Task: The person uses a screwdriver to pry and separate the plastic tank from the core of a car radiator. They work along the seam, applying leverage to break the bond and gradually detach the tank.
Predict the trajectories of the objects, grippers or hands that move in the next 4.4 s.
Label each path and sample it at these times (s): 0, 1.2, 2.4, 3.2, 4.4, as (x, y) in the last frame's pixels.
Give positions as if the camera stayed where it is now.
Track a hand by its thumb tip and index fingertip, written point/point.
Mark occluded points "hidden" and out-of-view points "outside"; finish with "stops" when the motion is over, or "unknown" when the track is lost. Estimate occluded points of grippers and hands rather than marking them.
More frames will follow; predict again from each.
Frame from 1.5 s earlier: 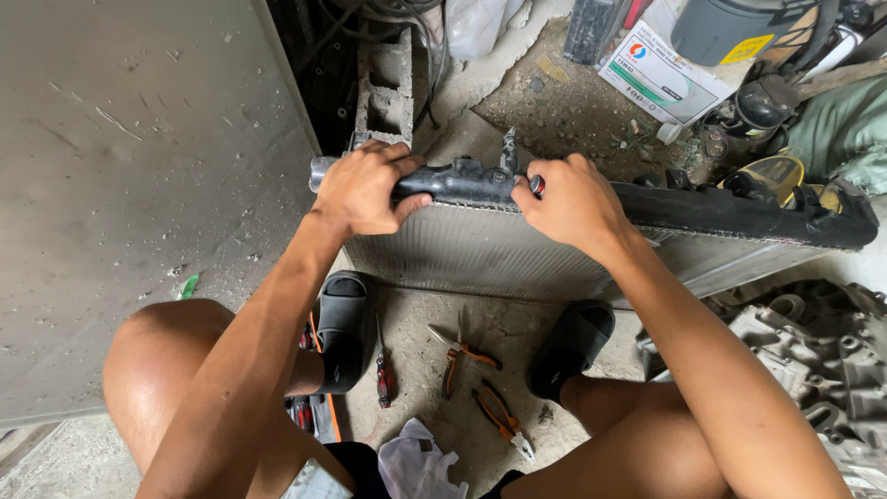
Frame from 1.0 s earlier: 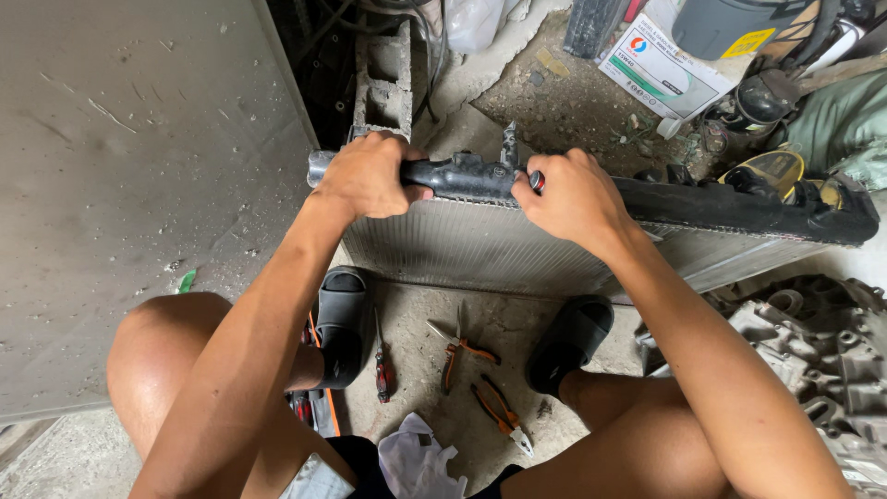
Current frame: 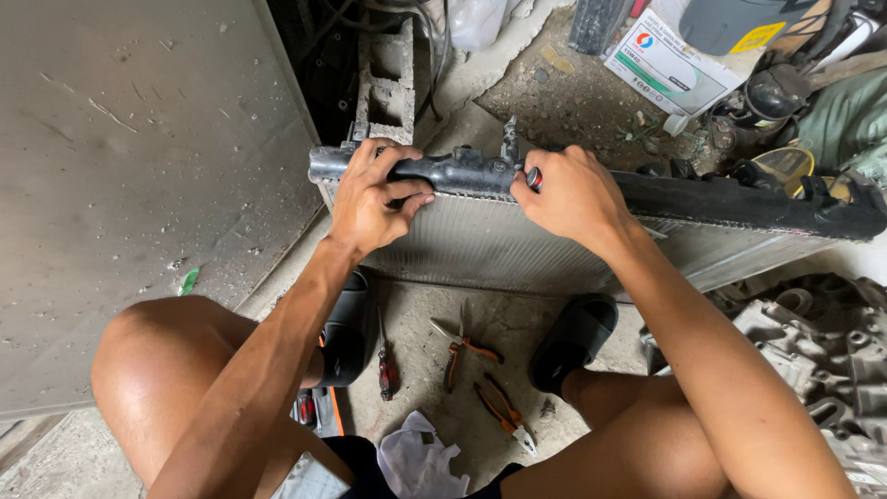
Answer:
car radiator with black plastic tank: (575, 233) (574, 235) (582, 224) (564, 209) (559, 221)
large screwdriver with black and red handle: (534, 177) (533, 179) (547, 167) (440, 132) (455, 125)
left hand: (431, 201)/(431, 188) (430, 201)/(426, 189) (413, 150)/(416, 143) (420, 180)/(417, 149) (437, 195)/(408, 172)
right hand: (519, 182)/(529, 175) (517, 183)/(528, 175) (519, 150)/(533, 188) (466, 68)/(452, 127) (501, 40)/(476, 89)

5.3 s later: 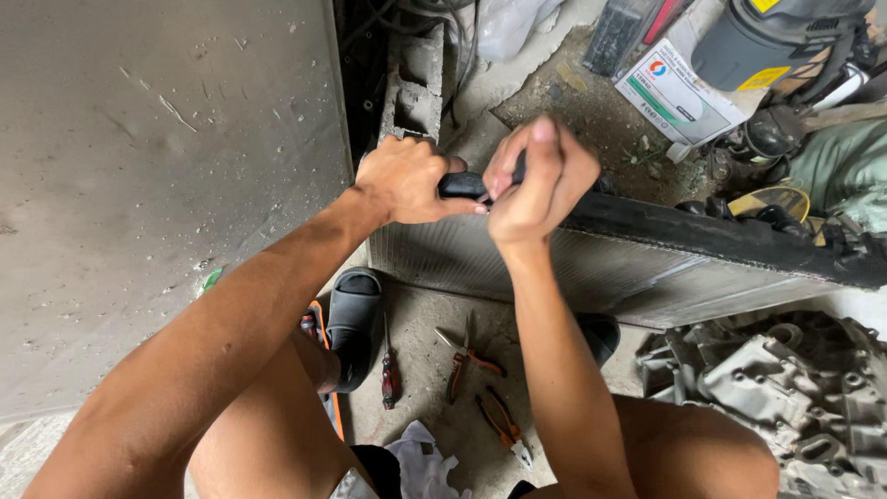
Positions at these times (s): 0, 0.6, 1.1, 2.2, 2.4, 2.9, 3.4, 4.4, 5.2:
car radiator with black plastic tank: (596, 249) (595, 246) (599, 248) (602, 244) (608, 255) (601, 254) (595, 251) (597, 252) (620, 251)
large screwdriver with black and red handle: (510, 173) (529, 142) (509, 117) (508, 116) (510, 120) (517, 154) (500, 190) (523, 178) (479, 239)
left hand: (480, 221)/(456, 184) (486, 209)/(455, 177) (490, 202)/(453, 173) (492, 195)/(458, 173) (489, 205)/(455, 184) (488, 214)/(463, 177) (478, 217)/(467, 177) (485, 201)/(466, 175) (463, 242)/(448, 183)
right hand: (552, 124)/(519, 169) (598, 56)/(562, 93) outside/(540, 44) (561, 2)/(539, 42) (547, 11)/(532, 45) (576, 67)/(542, 122) (528, 150)/(507, 187) (582, 126)/(546, 164) (458, 285)/(451, 299)

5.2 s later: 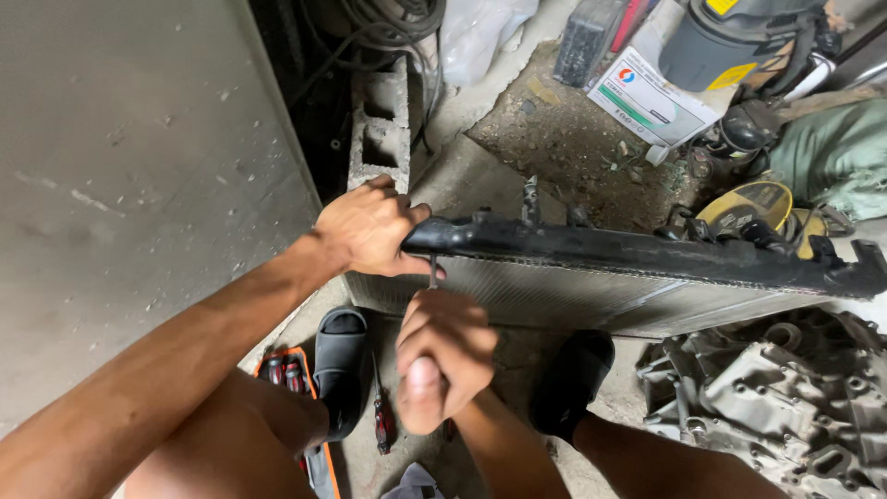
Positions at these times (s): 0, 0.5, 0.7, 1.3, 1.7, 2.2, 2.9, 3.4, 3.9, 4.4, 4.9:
car radiator with black plastic tank: (596, 277) (589, 256) (589, 265) (585, 274) (593, 284) (589, 277) (582, 279) (596, 314) (582, 313) (573, 316) (574, 313)
large screwdriver with black and red handle: (432, 298) (453, 256) (484, 223) (487, 155) (535, 282) (538, 334) (516, 324) (524, 331) (544, 346) (542, 367) (532, 370)
left hand: (434, 282)/(415, 222) (436, 252)/(409, 208) (443, 251)/(417, 210) (439, 202)/(410, 215) (414, 151)/(427, 188) (412, 185)/(405, 178) (421, 182)/(390, 185) (422, 298)/(412, 246) (389, 327)/(418, 266) (376, 326)/(409, 271) (369, 258)/(366, 222)
right hand: (410, 355)/(410, 363) (466, 257)/(446, 282) (508, 183)/(480, 223) (495, 45)/(487, 100) (520, 300)/(531, 285) (561, 346)/(539, 338) (534, 340)/(518, 321) (536, 347)/(523, 333) (548, 359)/(535, 340) (553, 379)/(539, 369) (543, 380)/(531, 370)

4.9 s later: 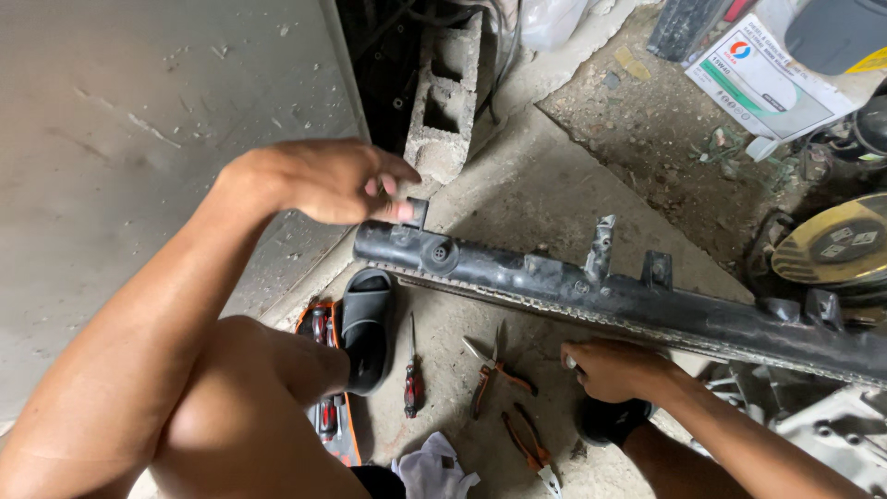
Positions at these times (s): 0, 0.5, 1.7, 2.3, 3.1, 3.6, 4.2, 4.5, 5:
car radiator with black plastic tank: (631, 312) (626, 309) (635, 310) (634, 311) (642, 315) (625, 308) (611, 306) (603, 305) (600, 304)
large screwdriver with black and red handle: (572, 365) (578, 350) (597, 354) (600, 352) (592, 349) hidden hidden hidden hidden
left hand: (413, 220)/(416, 183) (379, 184)/(378, 182) (412, 194)/(419, 186) (420, 191)/(415, 185) (399, 194)/(417, 183) (401, 197)/(407, 183) (376, 193)/(397, 183) (400, 190)/(399, 188) (408, 189)/(408, 186)
right hand: (583, 377)/(571, 364) (591, 359)/(576, 350) (610, 363)/(592, 352) (617, 362)/(597, 349) (610, 361)/(596, 346) (606, 357)/(594, 348) (609, 360)/(594, 352) stops

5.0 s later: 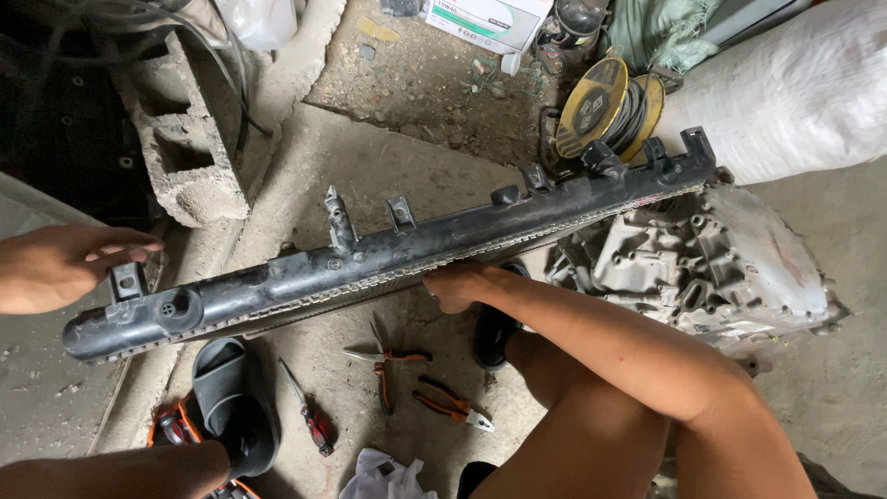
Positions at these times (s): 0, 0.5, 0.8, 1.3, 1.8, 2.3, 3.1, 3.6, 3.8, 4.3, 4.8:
car radiator with black plastic tank: (419, 255) (419, 254) (419, 254) (416, 255) (402, 256) (399, 256) (401, 258) (407, 255) (409, 255) (409, 258) (429, 253)
large screwdriver with black and red handle: hidden hidden hidden hidden hidden hidden hidden hidden hidden (350, 347) (300, 311)
left hand: (162, 246)/(171, 243) (161, 248)/(171, 244) (163, 249)/(170, 243) (166, 252)/(180, 245) (183, 276)/(190, 271) (181, 282)/(185, 276) (175, 287)/(176, 281) (169, 284)/(168, 277) (147, 250)/(146, 239) (230, 261)/(216, 233) (249, 299)/(238, 262)
right hand: (451, 297)/(446, 297) (454, 296)/(446, 294) (453, 295)/(448, 294) (450, 297)/(444, 295) (445, 298)/(441, 295) (447, 299)/(446, 299) (448, 299)/(447, 297) (448, 297)/(445, 295) (449, 305)/(444, 297) (314, 378)/(345, 370) (344, 254)/(320, 308)

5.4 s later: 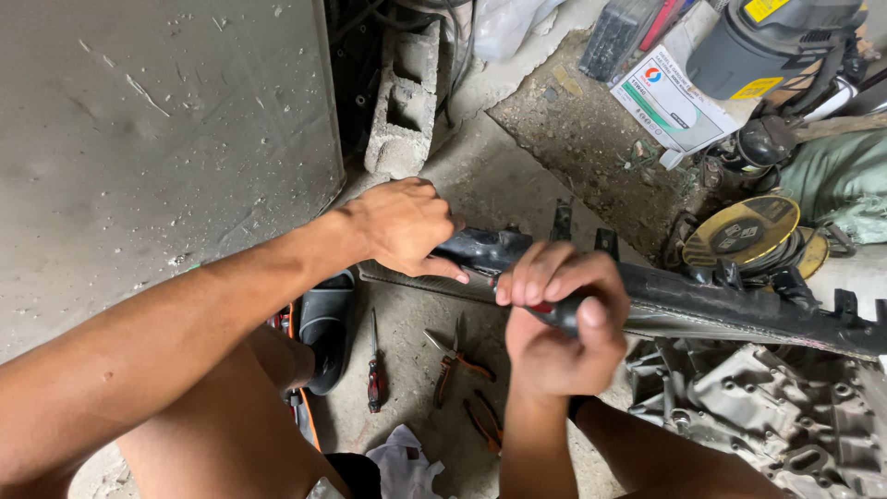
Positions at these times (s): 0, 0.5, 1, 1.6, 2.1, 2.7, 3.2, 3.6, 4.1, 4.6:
car radiator with black plastic tank: (624, 294) (612, 288) (608, 288) (608, 289) (612, 274) (604, 263) (605, 264) (616, 259) (610, 255) (605, 258)
large screwdriver with black and red handle: (534, 299) (538, 309) (533, 311) (523, 316) (530, 278) (530, 172) (526, 208) (522, 256) (538, 174) (538, 200)
left hand: (460, 289)/(432, 234) (467, 241)/(413, 237) (457, 289)/(442, 230) (453, 286)/(444, 224) (457, 260)/(438, 213) (466, 225)/(445, 192) (462, 222)/(440, 183) (454, 227)/(444, 181) (466, 222)/(444, 190) (469, 204)/(446, 189)
right hand: (601, 309)/(553, 304) (622, 328)/(571, 346) (616, 338)/(567, 348) (604, 361)/(551, 367) (607, 284)/(560, 301) (619, 112)/(576, 145) (604, 178)/(545, 205) (588, 273)/(537, 281) (629, 122)/(577, 156) (613, 172)/(562, 201)

